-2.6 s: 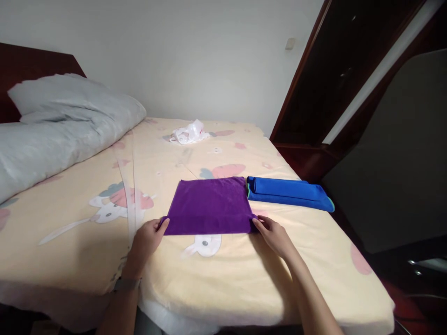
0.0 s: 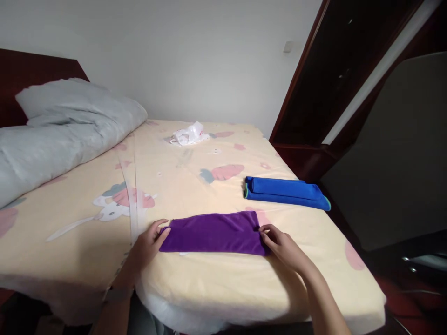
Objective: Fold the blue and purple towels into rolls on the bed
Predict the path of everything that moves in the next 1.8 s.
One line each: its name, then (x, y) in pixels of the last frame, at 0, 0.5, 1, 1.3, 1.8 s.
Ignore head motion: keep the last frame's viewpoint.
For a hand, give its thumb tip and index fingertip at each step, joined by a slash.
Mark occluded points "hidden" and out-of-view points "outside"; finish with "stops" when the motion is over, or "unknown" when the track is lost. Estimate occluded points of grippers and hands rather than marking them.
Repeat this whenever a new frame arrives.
purple towel: (213, 234) (212, 230) (213, 215) (226, 209) (283, 184)
left hand: (167, 229)/(168, 222) (167, 240)/(174, 226) (178, 213)/(176, 214) (186, 207)/(183, 207) (255, 172)/(248, 170)
right hand: (263, 232)/(259, 232) (257, 243)/(252, 229) (251, 210)/(254, 211) (278, 202)/(275, 199) (322, 178)/(323, 179)

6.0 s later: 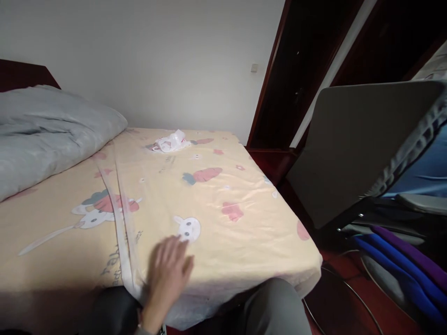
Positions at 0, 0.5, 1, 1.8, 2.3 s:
translucent white bed cover: (206, 205) (206, 205) (206, 204) (218, 210) (219, 217)
left hand: (189, 259)/(189, 241) (151, 237)/(151, 229) (132, 246)/(126, 255) (142, 240)/(142, 238) (159, 248)/(158, 234)

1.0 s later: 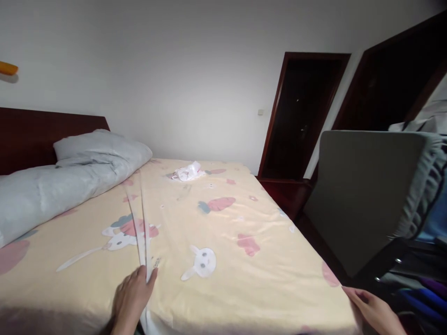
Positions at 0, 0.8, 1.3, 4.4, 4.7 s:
translucent white bed cover: (223, 233) (235, 240) (235, 248) (238, 235) (238, 235)
stack of plain blue towels: hidden hidden hidden (215, 164) (146, 239)
blue towel with green trim: hidden hidden hidden (190, 203) (182, 245)
left hand: (154, 270)/(146, 279) (163, 264)/(162, 262) (176, 276)/(176, 260) unknown
right hand: (347, 286)/(348, 292) (361, 263)/(360, 269) (345, 264)/(342, 269) (221, 158)/(217, 139) (181, 237)/(179, 240)

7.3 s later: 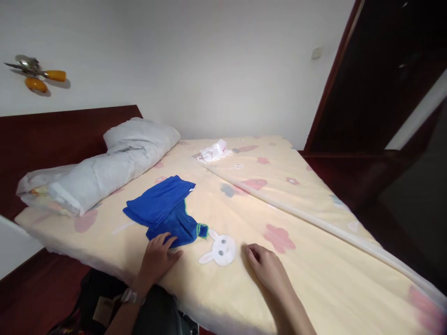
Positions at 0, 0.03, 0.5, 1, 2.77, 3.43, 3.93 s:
blue towel with green trim: (177, 227) (177, 226) (194, 240) (225, 264) (224, 263) (226, 262) (220, 277)
right hand: (249, 248)/(245, 256) (249, 249)/(245, 257) (241, 256)/(237, 249) (249, 267)/(249, 262) (256, 245)/(256, 243) (257, 246)/(257, 248) (230, 279)/(227, 254)

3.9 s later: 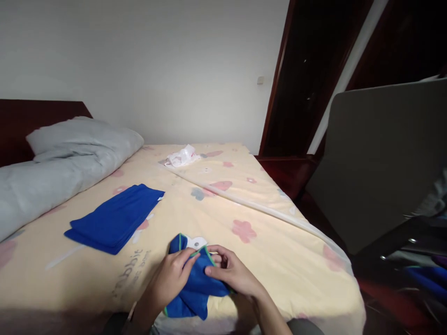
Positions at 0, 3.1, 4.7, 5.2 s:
blue towel with green trim: (196, 281) (207, 212) (204, 228) (205, 116)
left hand: (197, 257)/(202, 253) (167, 234)/(165, 239) (130, 119)/(123, 115) (128, 89)/(132, 93)
right hand: (205, 277)/(201, 255) (248, 233)/(243, 232) (291, 82)/(287, 103) (286, 88)/(278, 96)

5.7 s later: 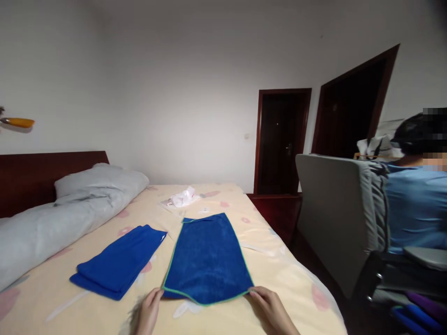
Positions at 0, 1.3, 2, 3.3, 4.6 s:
left hand: (163, 290)/(163, 293) (161, 307)/(161, 304) (167, 308)/(163, 310) (163, 313)/(163, 310) (168, 296)/(166, 295)

